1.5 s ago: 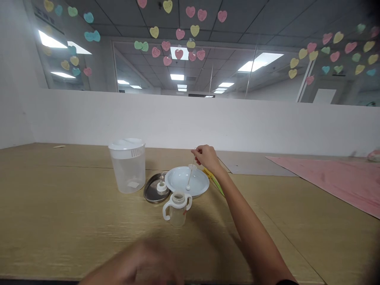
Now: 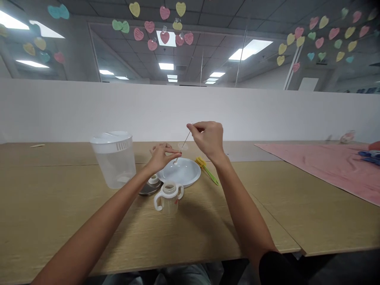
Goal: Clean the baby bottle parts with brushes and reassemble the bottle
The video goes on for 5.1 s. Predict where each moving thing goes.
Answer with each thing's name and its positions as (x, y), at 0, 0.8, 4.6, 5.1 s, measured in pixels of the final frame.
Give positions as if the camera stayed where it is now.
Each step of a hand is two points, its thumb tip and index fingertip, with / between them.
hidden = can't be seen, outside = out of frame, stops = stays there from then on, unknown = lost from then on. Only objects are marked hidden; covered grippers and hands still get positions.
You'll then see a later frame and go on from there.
clear straw with white weighted ball: (180, 153) (175, 151) (172, 198) (172, 198)
thin wire straw brush: (186, 139) (261, 111) (180, 173) (180, 173)
left hand: (181, 153)/(180, 153) (174, 153)/(175, 153) (150, 178)/(154, 173) (150, 176)/(154, 172)
right hand: (190, 124)/(192, 136) (304, 94)/(290, 103) unknown

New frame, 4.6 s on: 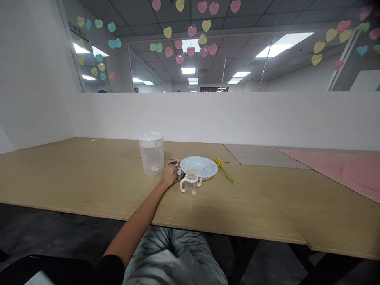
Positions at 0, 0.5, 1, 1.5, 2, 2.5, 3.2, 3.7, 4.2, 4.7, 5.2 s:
white bottle collar with nipple: (179, 170) (177, 172) (194, 184) (203, 194) (197, 159) (192, 171) stops
left hand: (176, 170)/(179, 167) (176, 168)/(179, 166) (188, 193)/(190, 188) (188, 198)/(191, 197) (195, 178)/(188, 160) (192, 181)/(188, 167) (189, 181)/(186, 168) (193, 182)/(188, 170) stops

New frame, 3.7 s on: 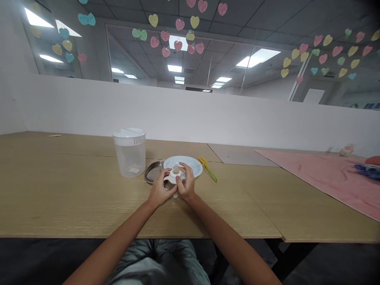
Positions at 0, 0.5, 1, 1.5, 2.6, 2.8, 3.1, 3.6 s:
clear dome bottle cap: hidden hidden hidden hidden (166, 153) (177, 165) (175, 171) (175, 169)
left hand: (177, 184)/(173, 171) (177, 183)/(174, 172) (177, 183)/(174, 173) (175, 184)/(174, 172) (163, 151)/(161, 150) (181, 165)/(182, 161) (174, 173)/(176, 164) (175, 176)/(172, 163)
right hand: (178, 176)/(180, 164) (177, 174)/(173, 170) (175, 174)/(174, 170) (173, 172)/(176, 170) (170, 173)/(176, 167) (172, 173)/(177, 167) (170, 174)/(179, 162) (170, 173)/(178, 164)

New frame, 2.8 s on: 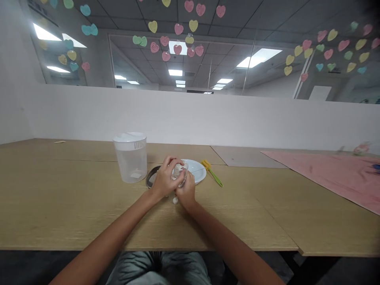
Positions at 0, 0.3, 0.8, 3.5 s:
white bottle collar with nipple: (179, 177) (178, 180) (176, 179) (182, 186)
clear dome bottle cap: (178, 170) (176, 176) (176, 174) (184, 181)
left hand: (182, 170)/(183, 165) (175, 178)/(177, 169) (176, 182)/(173, 168) (179, 190)/(179, 176)
right hand: (174, 178)/(179, 171) (171, 179)/(181, 166) (171, 179)/(180, 168) (178, 190)/(181, 179)

